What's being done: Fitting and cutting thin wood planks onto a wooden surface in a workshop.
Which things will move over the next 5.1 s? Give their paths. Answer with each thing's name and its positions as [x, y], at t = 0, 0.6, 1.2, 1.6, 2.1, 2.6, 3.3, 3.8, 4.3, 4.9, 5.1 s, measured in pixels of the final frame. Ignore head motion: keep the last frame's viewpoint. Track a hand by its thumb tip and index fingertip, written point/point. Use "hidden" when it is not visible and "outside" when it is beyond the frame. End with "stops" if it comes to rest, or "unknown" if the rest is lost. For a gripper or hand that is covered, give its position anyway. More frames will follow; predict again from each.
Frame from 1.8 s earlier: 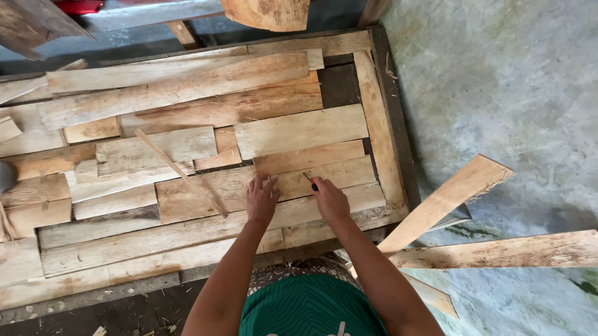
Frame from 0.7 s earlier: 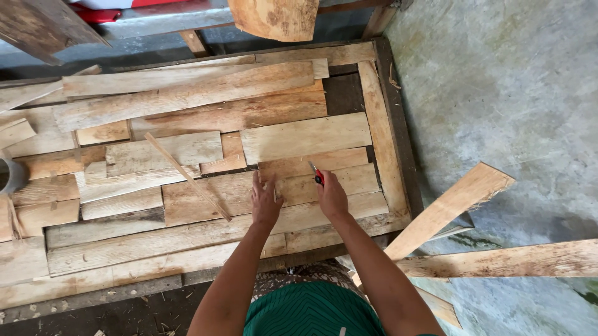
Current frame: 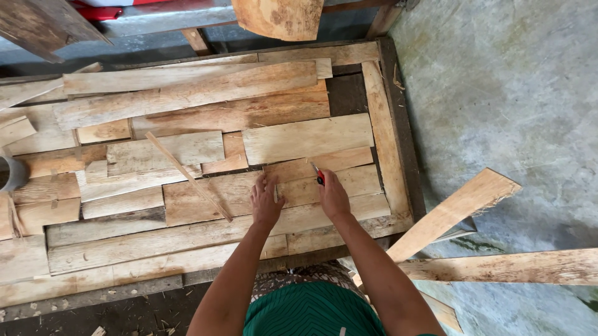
red and black utility knife: [320, 176] [320, 174] [317, 159] [309, 136] [310, 135] [311, 136] [312, 149] [314, 151] stops
left hand: [285, 200]/[276, 177] [283, 195]/[273, 171] [262, 162]/[251, 146] [243, 129]/[234, 127] [244, 127]/[241, 133] [243, 128]/[241, 131] [264, 160]/[259, 164] stops
right hand: [319, 185]/[322, 172] [319, 184]/[322, 171] [315, 169]/[320, 157] [308, 146]/[313, 134] [311, 146]/[313, 132] [311, 147]/[314, 132] [313, 158]/[315, 144] [313, 160]/[317, 148] stops

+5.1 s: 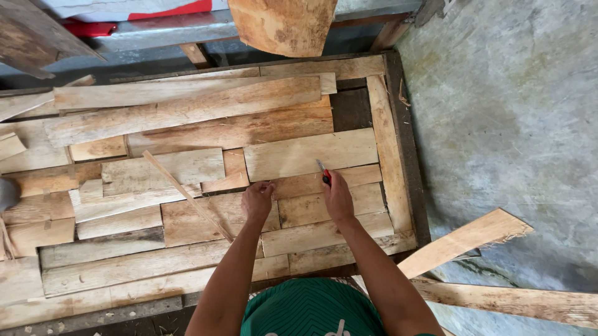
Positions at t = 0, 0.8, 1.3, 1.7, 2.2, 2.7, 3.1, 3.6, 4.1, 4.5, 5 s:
red and black utility knife: [325, 175] [326, 177] [326, 178] [325, 178] [325, 181] [325, 181] [314, 186] [298, 208] [316, 208] [320, 207] [305, 189]
short narrow tan wood plank: [327, 182] [326, 182] [326, 183] [326, 184] [326, 185] [325, 187] [324, 186] [323, 186] [323, 186] [325, 186] [312, 194]
left hand: [273, 185]/[268, 185] [281, 203]/[272, 184] [271, 196]/[270, 187] [275, 201]/[272, 182] [274, 201]/[273, 184] [274, 199]/[273, 185] [272, 199]/[272, 184] [274, 200]/[273, 183] [277, 191]/[267, 188] [277, 192]/[273, 192] [258, 179]/[259, 180]
right hand: [324, 183]/[328, 171] [324, 184]/[329, 172] [323, 185]/[328, 174] [323, 186]/[328, 174] [323, 187]/[327, 177] [323, 188]/[326, 178] [312, 193]/[316, 180] [297, 214]/[301, 203] [313, 213]/[318, 207] [316, 212]/[319, 208] [297, 206]/[310, 179]

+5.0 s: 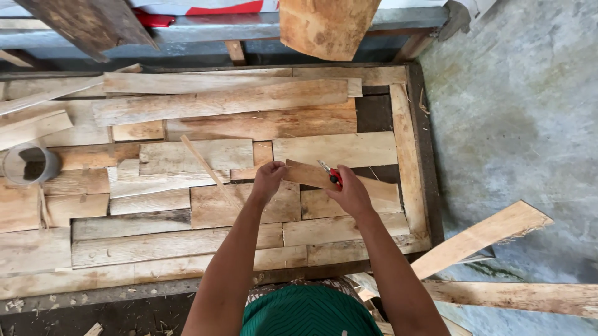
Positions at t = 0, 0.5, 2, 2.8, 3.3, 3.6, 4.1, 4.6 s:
red and black utility knife: [334, 176] [320, 171] [296, 194] [303, 199] [298, 200] [293, 203] [300, 194] [298, 198]
short narrow tan wood plank: [340, 181] [304, 175] [277, 188] [283, 202] [274, 206] [275, 209] [279, 211] [278, 216]
left hand: [286, 167]/[287, 168] [311, 201]/[302, 171] [274, 184]/[278, 176] [280, 181]/[276, 178] [270, 180]/[275, 183] [273, 183]/[282, 189] [278, 187]/[286, 190] [279, 188]/[288, 193]
right hand: [325, 192]/[339, 167] [313, 163]/[308, 171] [293, 196]/[301, 197] [290, 201]/[291, 205] [294, 202]/[300, 203] [287, 203]/[299, 208] [294, 195]/[305, 200] [292, 198]/[304, 203]

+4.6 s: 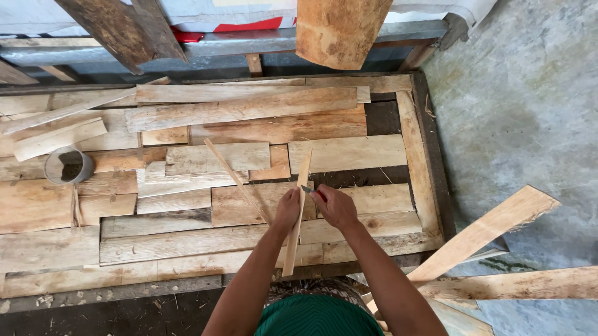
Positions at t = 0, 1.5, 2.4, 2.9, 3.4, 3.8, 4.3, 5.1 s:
red and black utility knife: [317, 194] [346, 174] [335, 195] [329, 197] [339, 203] [320, 200] [310, 199] [307, 196]
short narrow tan wood plank: [297, 213] [304, 217] [311, 207] [309, 217] [257, 208] stops
left hand: [297, 187]/[305, 193] [301, 193]/[301, 195] [301, 192]/[315, 200] [301, 195]/[301, 188] [281, 196]/[286, 189] [287, 200]/[293, 188] [292, 209]/[297, 193] [290, 210]/[297, 192]
right hand: [311, 193]/[322, 199] [335, 172]/[335, 178] [324, 194]/[323, 193] [318, 199]/[318, 199] [332, 204]/[336, 201] [316, 204]/[320, 193] [311, 210]/[314, 189] [310, 210]/[311, 186]

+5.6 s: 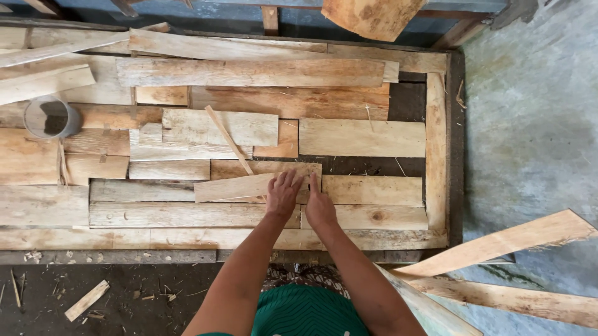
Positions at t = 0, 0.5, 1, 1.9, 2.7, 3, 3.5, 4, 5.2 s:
red and black utility knife: [309, 183] [309, 184] [310, 191] [316, 201] [310, 184] [310, 184] [309, 189] [314, 203] [310, 183]
right hand: [312, 201]/[316, 171] [312, 199]/[315, 171] [314, 205]/[315, 180] [319, 217]/[324, 191] [313, 196]/[316, 174] [312, 197]/[315, 174] [315, 202]/[314, 177] [318, 218]/[321, 195] [313, 198]/[315, 174]

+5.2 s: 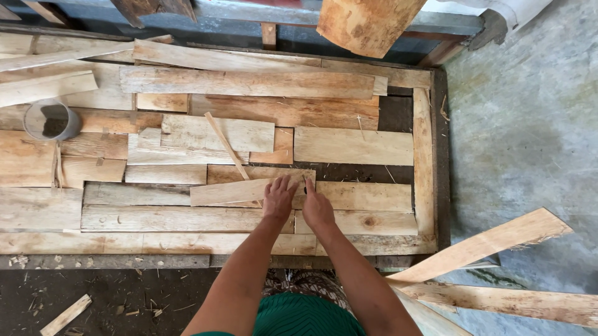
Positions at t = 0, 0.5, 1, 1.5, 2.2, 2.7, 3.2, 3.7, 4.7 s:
red and black utility knife: [306, 187] [307, 201] [309, 190] [306, 188] [306, 198] [309, 190] stops
right hand: [309, 200]/[311, 178] [310, 214]/[311, 189] [311, 203]/[314, 180] [309, 200]/[310, 179] [311, 214]/[311, 189] [312, 203]/[313, 179] [309, 199]/[312, 178] [309, 201]/[311, 178] [309, 204]/[311, 181]

